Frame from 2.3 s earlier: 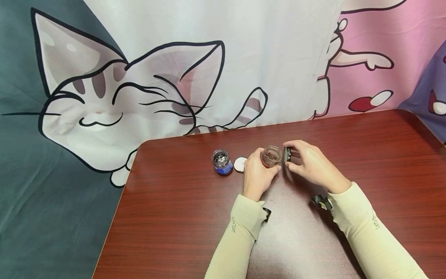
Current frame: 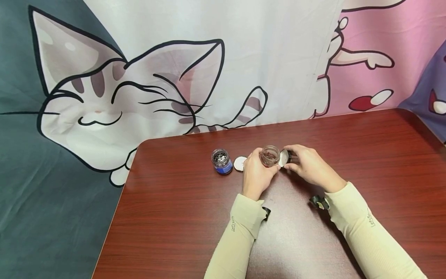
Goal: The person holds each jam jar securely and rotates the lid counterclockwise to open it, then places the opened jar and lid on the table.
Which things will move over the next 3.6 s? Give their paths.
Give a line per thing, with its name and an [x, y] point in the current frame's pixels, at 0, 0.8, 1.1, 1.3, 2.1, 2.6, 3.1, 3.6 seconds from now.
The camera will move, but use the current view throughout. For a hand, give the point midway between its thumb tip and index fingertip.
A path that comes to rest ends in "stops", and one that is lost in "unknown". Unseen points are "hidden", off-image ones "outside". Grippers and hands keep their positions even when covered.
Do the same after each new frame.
right hand: [286, 157] [286, 159] [287, 159] [288, 159] [289, 161] [290, 163] stops

